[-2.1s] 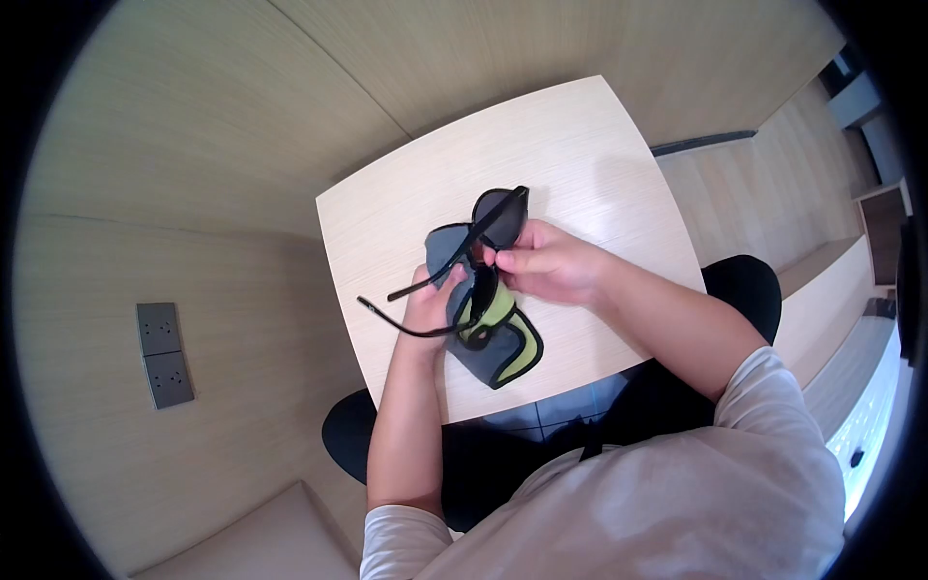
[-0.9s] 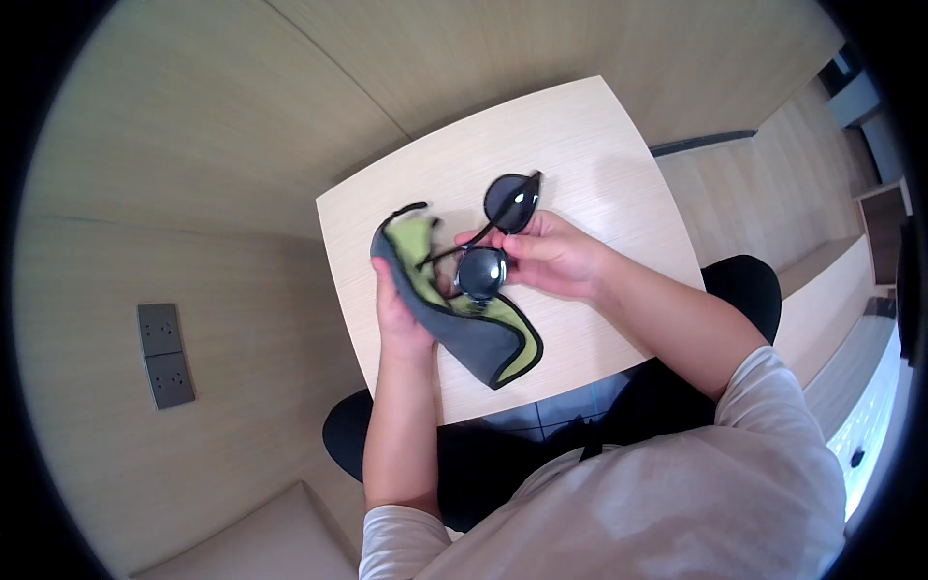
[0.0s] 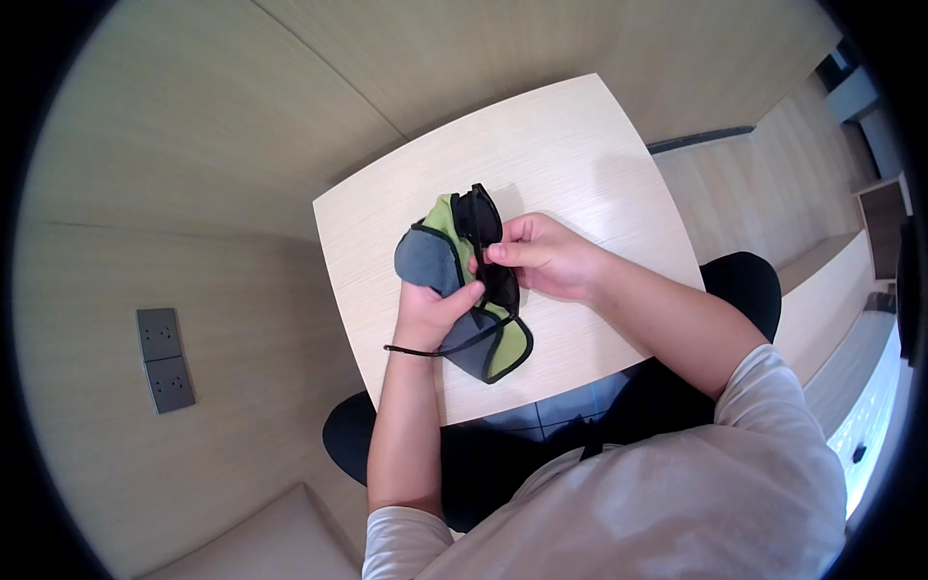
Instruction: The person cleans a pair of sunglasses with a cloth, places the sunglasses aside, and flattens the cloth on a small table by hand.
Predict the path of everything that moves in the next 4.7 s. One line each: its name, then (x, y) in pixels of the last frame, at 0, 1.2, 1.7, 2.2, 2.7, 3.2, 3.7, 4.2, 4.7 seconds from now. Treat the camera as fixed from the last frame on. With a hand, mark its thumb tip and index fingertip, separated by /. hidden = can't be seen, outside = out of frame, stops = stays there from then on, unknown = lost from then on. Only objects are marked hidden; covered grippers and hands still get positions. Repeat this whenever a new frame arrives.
black sunglasses: (486, 252) (498, 236) (481, 258) (481, 248) (489, 228) (511, 209) (496, 220) (494, 269) (496, 229)
green and gray cloth: (458, 284) (467, 286) (470, 296) (473, 303) (471, 284) (512, 285) (508, 278) (489, 285) (513, 293)
left hand: (480, 290)/(460, 237) (512, 313)/(481, 234) (513, 292)/(492, 245) (474, 261)/(468, 244) (476, 289)/(471, 238) (516, 305)/(540, 252) (518, 302)/(519, 228) (496, 278)/(451, 213) (535, 312)/(532, 249)
right hand: (490, 248)/(481, 256) (499, 221)/(481, 229) (484, 258)/(481, 265) (487, 254)/(473, 250) (497, 219)/(480, 241) (519, 202)/(498, 216) (505, 221)/(483, 234) (490, 269)/(492, 289) (502, 225)/(482, 242)

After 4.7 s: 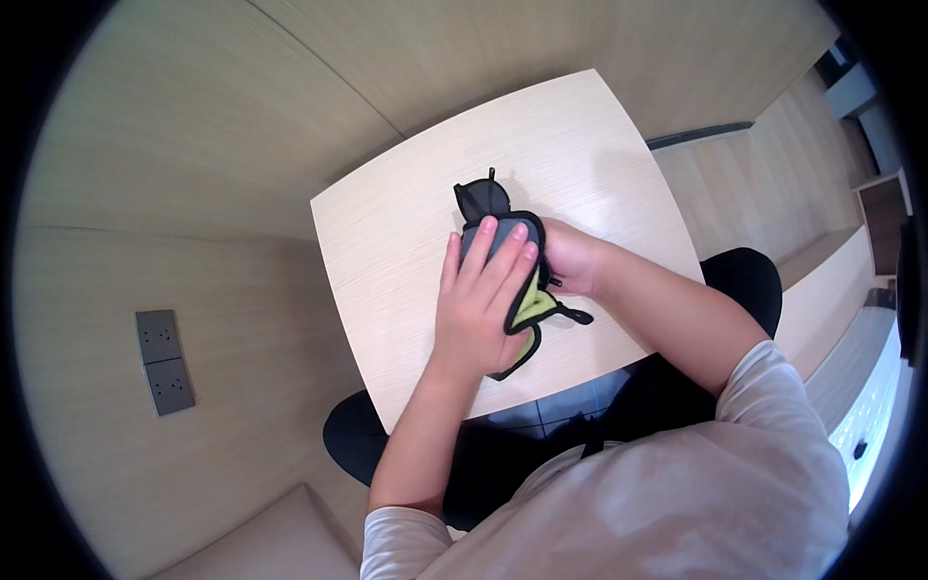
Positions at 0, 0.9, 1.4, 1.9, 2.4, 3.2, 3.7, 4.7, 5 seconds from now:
black sunglasses: (494, 228) (492, 265) (497, 264) (499, 225) (502, 219) (499, 260) (497, 227) (503, 259) (503, 267)
green and gray cloth: (512, 291) (504, 287) (496, 286) (511, 291) (509, 291) (491, 289) (513, 288) (505, 285) (491, 289)
left hand: (534, 311)/(531, 247) (520, 288)/(482, 220) (499, 277)/(466, 212) (515, 310)/(537, 246) (536, 309)/(555, 265) (482, 270)/(447, 209) (524, 295)/(527, 232) (524, 281)/(488, 220) (486, 270)/(453, 215)
right hand: (501, 224)/(481, 241) (494, 258)/(478, 263) (492, 256)/(492, 279) (501, 218)/(482, 237) (507, 207)/(502, 228) (489, 250)/(490, 278) (500, 226)/(483, 244) (494, 245)/(483, 267) (495, 261)/(492, 281)

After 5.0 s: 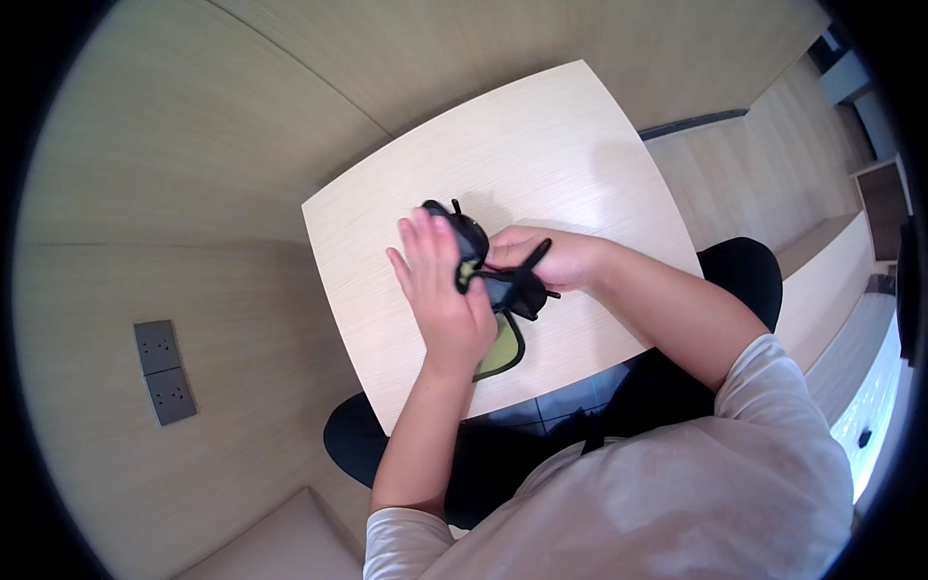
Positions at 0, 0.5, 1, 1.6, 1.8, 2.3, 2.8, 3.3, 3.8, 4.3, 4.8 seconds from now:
black sunglasses: (492, 267) (489, 230) (493, 234) (496, 251) (496, 260) (495, 263) (486, 236) (493, 232) (495, 229) (799, 238) (759, 402)
green and gray cloth: (478, 290) (489, 290) (499, 294) (501, 286) (498, 286) (487, 292) (480, 290) (489, 298) (463, 297) (426, 288) (433, 294)
left hand: (473, 271)/(437, 216) (533, 308)/(542, 257) (546, 318)/(563, 277) (519, 284)/(501, 221) (506, 274)/(474, 216) (480, 270)/(449, 213) (522, 304)/(518, 239) (553, 325)/(568, 278) (439, 259)/(421, 212) (331, 260)/(373, 221) (349, 251)/(380, 216)
right hand: (483, 261)/(480, 281) (498, 216)/(488, 234) (500, 213)/(497, 233) (492, 244)/(473, 255) (491, 250)/(479, 265) (486, 246)/(485, 272) (488, 231)/(474, 242) (493, 213)/(496, 230) (497, 208)/(476, 234) (817, 223)/(788, 229) (759, 396)/(764, 402)

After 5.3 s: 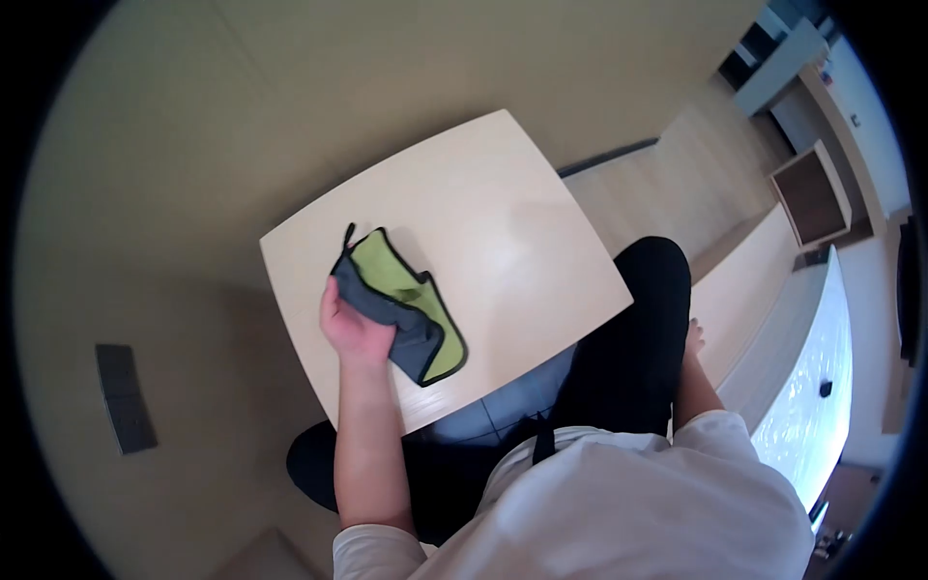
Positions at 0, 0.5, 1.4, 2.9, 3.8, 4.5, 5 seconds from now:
green and gray cloth: (397, 307) (403, 313) (401, 307) (390, 295) (395, 328) (360, 284) (338, 256)
left hand: (330, 278)/(353, 245) (361, 275)/(363, 258) (347, 277)/(355, 259) (336, 268)/(316, 241) (418, 420)/(418, 394) (343, 239)/(307, 216) (296, 216)/(265, 217)
right hand: (675, 325)/(683, 321) (516, 512)/(511, 503) outside (337, 228)/(340, 227) (508, 383)/(496, 372) (359, 294)/(348, 235) (321, 251)/(305, 208)

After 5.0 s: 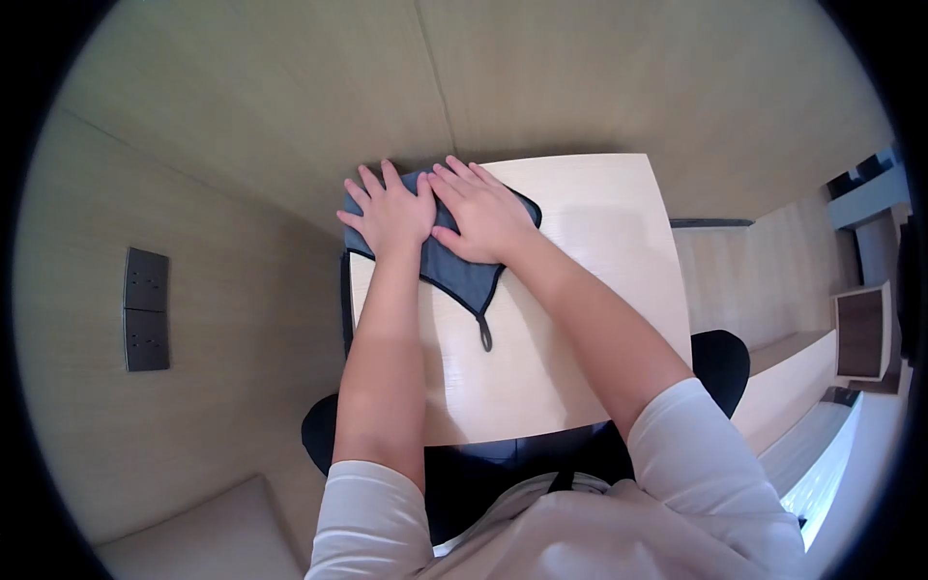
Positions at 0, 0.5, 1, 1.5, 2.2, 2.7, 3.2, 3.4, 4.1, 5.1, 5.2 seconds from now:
green and gray cloth: (445, 235) (446, 247) (466, 319) (488, 368) (549, 280) (547, 327) (541, 324) (530, 327) (436, 192) (529, 350) (536, 332)
left hand: (420, 179)/(381, 163) (428, 217)/(392, 188) (456, 294)/(420, 258) (487, 351)/(484, 303) (408, 321)/(404, 315) (451, 424)/(446, 402) (532, 333)/(515, 281) (522, 341)/(503, 286) (408, 177)/(391, 149) (523, 369)/(502, 319) (530, 348)/(509, 297)
right hand: (438, 230)/(437, 177) (486, 237)/(485, 216) (517, 318)/(511, 288) (551, 385)/(561, 359) (682, 300)/(690, 290) (659, 369)/(658, 363) (552, 329)/(552, 281) (537, 331)/(533, 281) (425, 177)/(428, 147) (540, 368)/(539, 317) (546, 348)/(544, 294)

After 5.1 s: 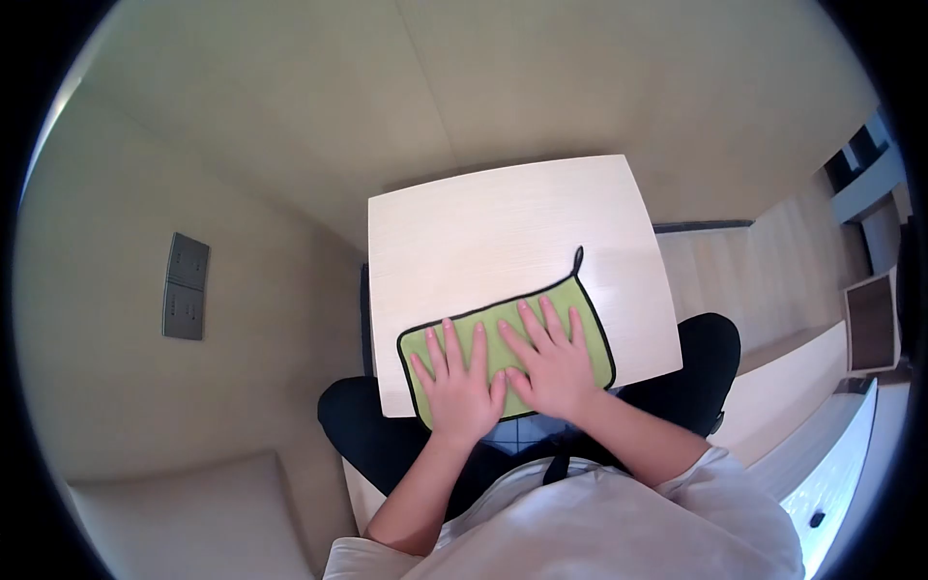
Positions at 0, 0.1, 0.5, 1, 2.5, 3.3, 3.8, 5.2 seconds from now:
green and gray cloth: (505, 357) (510, 340) (537, 273) (632, 202) (452, 292) (643, 271) hidden (411, 221)
left hand: (501, 374)/(478, 329) (506, 355)/(483, 309) (526, 276)/(512, 230) (635, 201)/(635, 163) (471, 313)/(435, 278) (659, 275)/(649, 232) unknown
right hand: (514, 372)/(509, 325) (519, 354)/(513, 305) (543, 290)/(539, 246) (632, 210)/(647, 187) (619, 222)/(629, 193) (651, 189)/(654, 179) (632, 225)/(644, 192) (623, 237)/(637, 199)

